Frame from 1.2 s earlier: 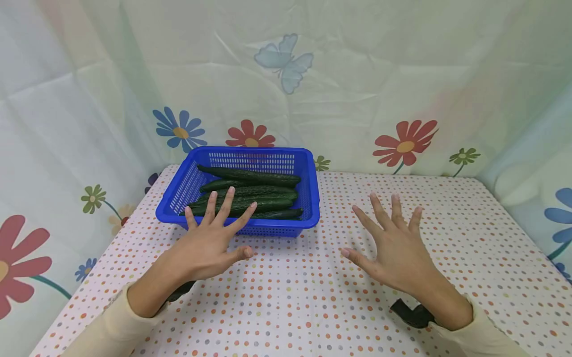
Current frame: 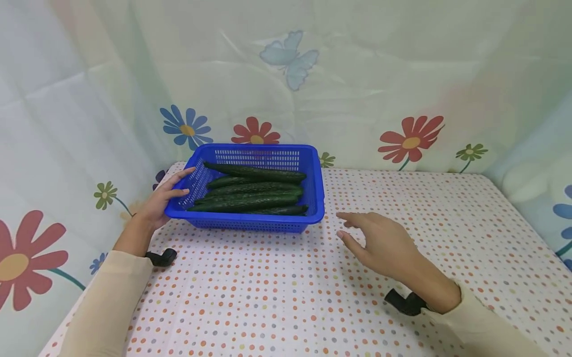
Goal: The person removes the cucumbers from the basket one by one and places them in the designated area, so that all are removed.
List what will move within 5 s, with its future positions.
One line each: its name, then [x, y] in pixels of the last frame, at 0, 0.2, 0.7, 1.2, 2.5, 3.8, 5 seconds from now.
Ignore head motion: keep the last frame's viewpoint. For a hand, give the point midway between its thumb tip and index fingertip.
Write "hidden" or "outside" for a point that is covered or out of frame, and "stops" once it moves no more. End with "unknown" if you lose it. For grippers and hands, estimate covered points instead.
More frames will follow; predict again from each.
right hand: [350, 225] [330, 216] [273, 202] [257, 202] [261, 201] [261, 193] [262, 190]

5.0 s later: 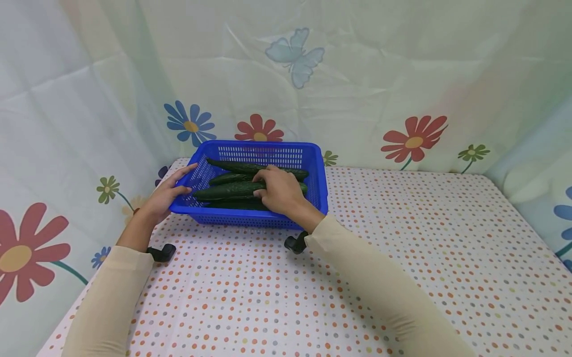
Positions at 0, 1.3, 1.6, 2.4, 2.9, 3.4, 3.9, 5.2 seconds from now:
dark green cucumber: [250, 189] [288, 181] [302, 175] [350, 161] [371, 159] [372, 168] [371, 170] [366, 174]
right hand: [266, 187] [305, 180] [319, 174] [370, 163] [391, 161] [388, 166] [387, 169] [384, 174]

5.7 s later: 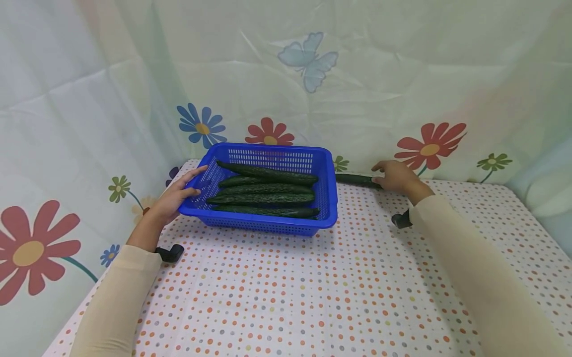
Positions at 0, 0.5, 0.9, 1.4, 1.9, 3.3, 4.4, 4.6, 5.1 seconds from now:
right hand: [386, 176] [369, 178] [337, 186] [296, 208] [278, 210] [283, 212] [283, 211] [282, 208] [278, 205]

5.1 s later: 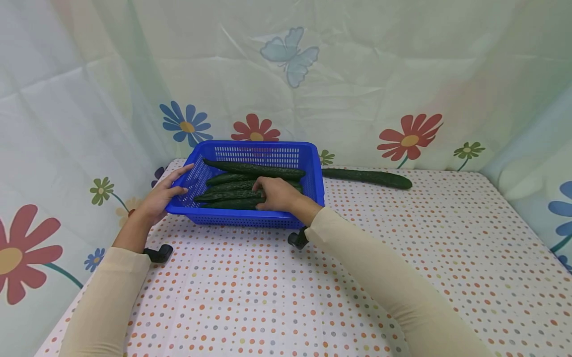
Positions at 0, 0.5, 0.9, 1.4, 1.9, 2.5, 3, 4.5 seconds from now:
dark green cucumber: [255, 204] [256, 202] [256, 199] [256, 197] [258, 196] [254, 193] [253, 188] [278, 188]
right hand: [266, 200] [263, 203] [261, 201] [261, 199] [262, 198] [262, 194] [262, 190] [291, 191]

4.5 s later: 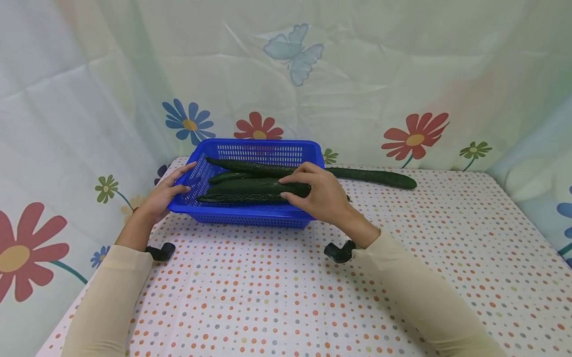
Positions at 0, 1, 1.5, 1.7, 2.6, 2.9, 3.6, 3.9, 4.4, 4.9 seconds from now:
dark green cucumber: [280, 187] [317, 179] [338, 173] [349, 168] [381, 163] [379, 174] [376, 178] [376, 178] [375, 178] [372, 182]
right hand: [294, 190] [338, 183] [357, 175] [369, 170] [401, 167] [397, 175] [388, 182] stops

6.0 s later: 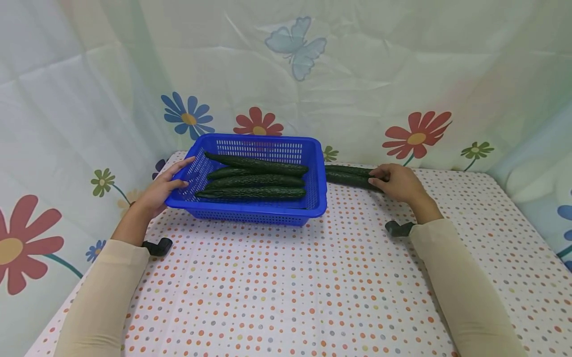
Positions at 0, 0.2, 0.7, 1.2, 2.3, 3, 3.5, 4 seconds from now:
right hand: [383, 179] [379, 176] [353, 176] [294, 201] [269, 205] [271, 209] stops

